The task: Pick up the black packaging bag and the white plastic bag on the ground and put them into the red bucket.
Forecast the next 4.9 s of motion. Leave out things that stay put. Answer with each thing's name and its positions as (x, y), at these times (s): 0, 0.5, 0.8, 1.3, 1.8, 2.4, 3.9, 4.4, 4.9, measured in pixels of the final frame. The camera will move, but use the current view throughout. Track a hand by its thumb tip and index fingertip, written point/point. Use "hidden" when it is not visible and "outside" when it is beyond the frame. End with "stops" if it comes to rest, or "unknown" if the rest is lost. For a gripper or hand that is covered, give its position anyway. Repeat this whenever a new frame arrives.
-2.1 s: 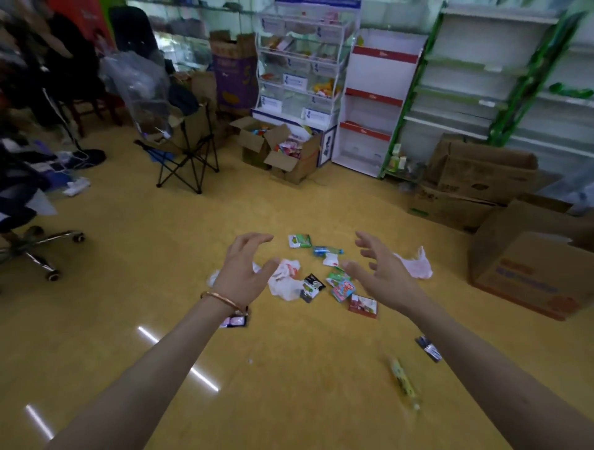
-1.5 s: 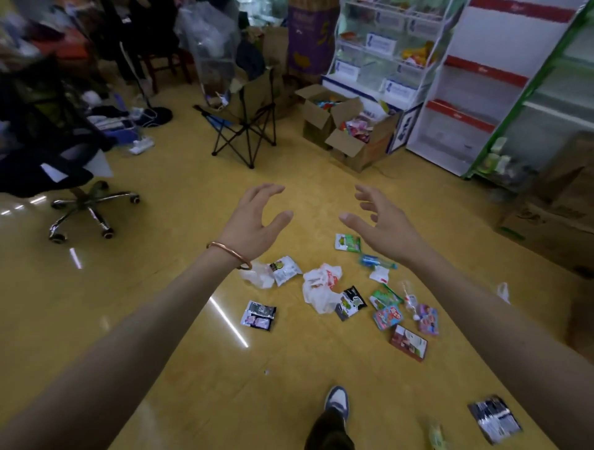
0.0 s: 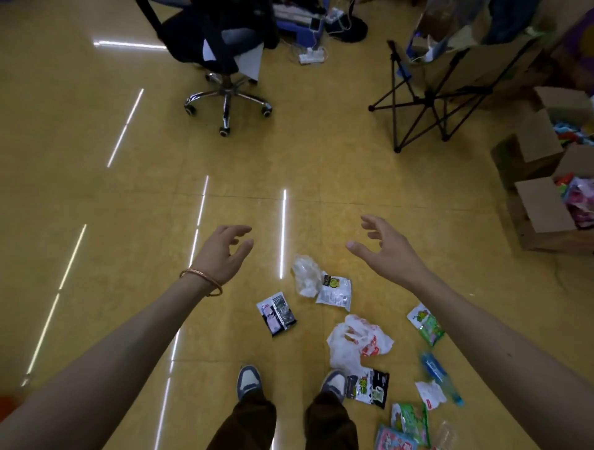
black and pink packaging bag: (277, 314) (277, 314) (277, 314) (277, 314) (280, 318) (275, 317) (124, 248) outside hidden
crumpled translucent white plastic bag: (307, 276) (307, 276) (307, 276) (307, 276) (305, 277) (302, 289) (197, 134) hidden hidden
left hand: (252, 239)/(252, 226) (281, 248)/(278, 236) (288, 272)/(283, 254) (287, 287)/(288, 269) (270, 321)/(287, 299) (274, 318)/(273, 303) (118, 276)/(93, 266) unknown
right hand: (347, 239)/(361, 212) (316, 247)/(323, 226) (308, 263)/(314, 245) (300, 275)/(302, 259) (306, 297)/(300, 270) (304, 296)/(302, 278) (211, 149)/(191, 58) unknown

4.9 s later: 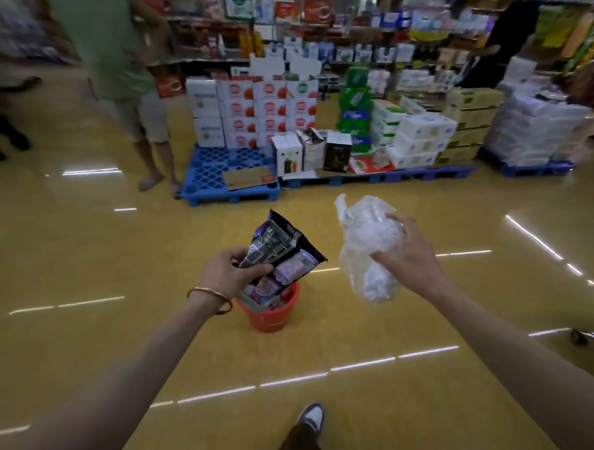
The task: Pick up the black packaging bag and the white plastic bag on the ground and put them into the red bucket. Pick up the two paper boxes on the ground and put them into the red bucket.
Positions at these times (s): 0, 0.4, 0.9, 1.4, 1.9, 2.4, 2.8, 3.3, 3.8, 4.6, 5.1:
black and pink packaging bag: (278, 261) (250, 189) (249, 166) (236, 157) (254, 201) (255, 262) (258, 281) (258, 291) (257, 293) (249, 266) (249, 266)
crumpled translucent white plastic bag: (369, 247) (314, 177) (290, 156) (266, 159) (279, 201) (273, 263) (271, 282) (270, 292) (271, 292) (266, 274) (266, 274)
left hand: (274, 268)/(265, 261) (248, 196)/(239, 196) (246, 172)/(240, 173) (238, 164)/(232, 169) (253, 205)/(247, 209) (257, 261)/(256, 256) (258, 289)/(264, 274) (257, 293)/(262, 287) (258, 293)/(265, 287) (288, 206)/(297, 202) (306, 179)/(318, 180)
right hand: (371, 250)/(385, 212) (315, 185)/(323, 158) (291, 164)/(298, 143) (270, 166)/(283, 154) (284, 205)/(296, 197) (274, 268)/(281, 260) (268, 291)/(274, 279) (269, 298)/(269, 287) (268, 295)/(269, 285) (296, 209)/(310, 207) (317, 193)/(344, 197)

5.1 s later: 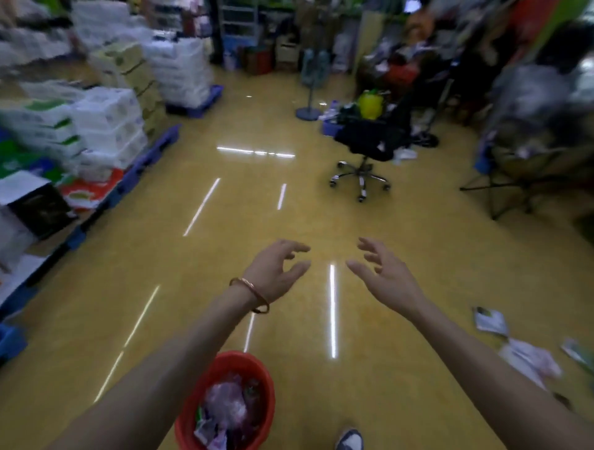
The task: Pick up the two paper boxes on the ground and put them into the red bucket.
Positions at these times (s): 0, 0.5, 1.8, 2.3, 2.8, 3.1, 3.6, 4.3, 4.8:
left hand: (309, 262)/(311, 248) outside outside outside outside outside outside outside outside
right hand: (347, 259)/(357, 235) outside outside outside outside outside outside outside outside

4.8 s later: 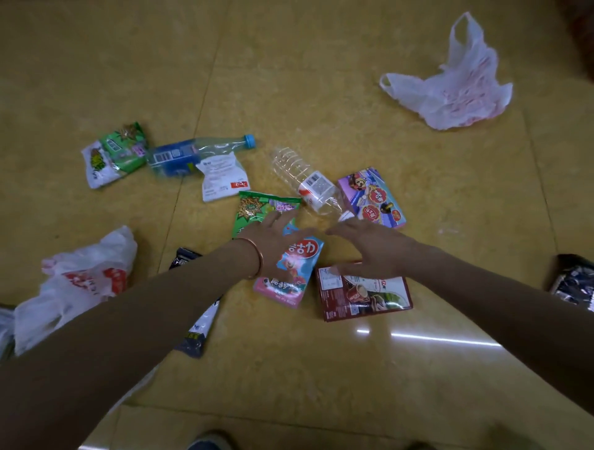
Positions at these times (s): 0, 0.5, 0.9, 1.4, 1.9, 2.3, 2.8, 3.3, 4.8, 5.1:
blue and pink snack box: (291, 267) (291, 267) (290, 258) (284, 258) (220, 174) hidden hidden hidden hidden hidden
dark red coffee box: (364, 290) (364, 290) (358, 287) (361, 284) (449, 195) hidden hidden hidden hidden hidden
left hand: (295, 278)/(316, 223) (315, 283)/(317, 226) (303, 289)/(309, 224) (291, 290)/(295, 224) (219, 276)/(187, 41) unknown
right hand: (330, 268)/(324, 226) (352, 322)/(335, 248) (361, 316)/(335, 252) (356, 313)/(340, 246) (481, 302)/(472, 65) unknown

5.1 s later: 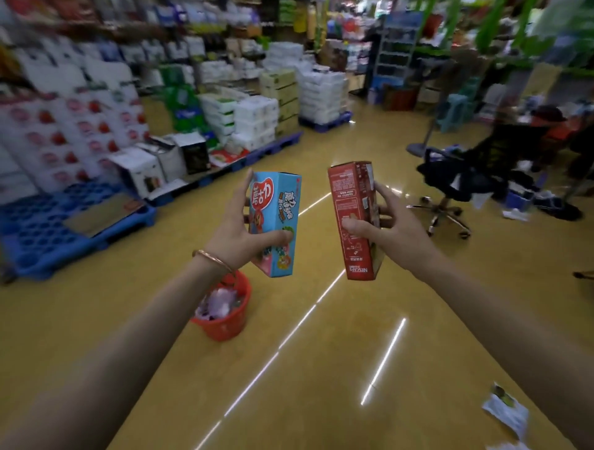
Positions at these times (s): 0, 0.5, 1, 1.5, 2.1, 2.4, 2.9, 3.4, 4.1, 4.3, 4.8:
blue and pink snack box: (275, 224) (179, 185) (140, 162) (129, 148) (169, 199) (185, 242) (202, 278) (204, 295) (209, 301) stops
dark red coffee box: (355, 220) (233, 171) (186, 149) (170, 150) (199, 198) (212, 237) (216, 278) (219, 302) (218, 316) (219, 319) (224, 316)
left hand: (290, 235)/(254, 169) (194, 195)/(158, 156) (153, 173)/(116, 138) (143, 158)/(125, 131) (174, 208)/(169, 184) (190, 247)/(187, 229) (207, 284)/(204, 265) (207, 302)/(206, 283) (211, 311)/(210, 290) stops
right hand: (346, 222)/(365, 176) (227, 171)/(234, 147) (180, 148)/(188, 133) (162, 146)/(185, 139) (192, 197)/(217, 183) (208, 240)/(227, 221) (207, 281)/(226, 265) (215, 308)/(223, 291) (218, 318)/(217, 309) (223, 316)/(219, 311) (226, 318)/(225, 310)

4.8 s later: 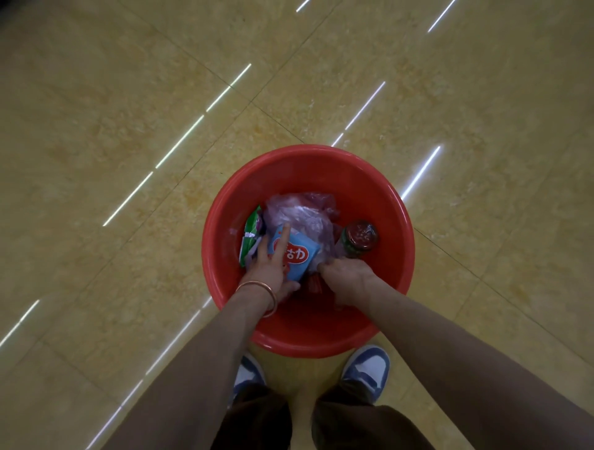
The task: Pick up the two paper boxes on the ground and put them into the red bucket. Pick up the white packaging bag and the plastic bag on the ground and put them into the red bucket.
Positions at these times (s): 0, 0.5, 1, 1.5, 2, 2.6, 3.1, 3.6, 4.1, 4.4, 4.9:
blue and pink snack box: (291, 257) (297, 285) (297, 285) (297, 285) hidden hidden hidden hidden hidden hidden hidden
left hand: (297, 285)/(285, 224) (335, 219)/(317, 156) unknown
right hand: (337, 298)/(321, 263) (371, 186)/(389, 144) unknown

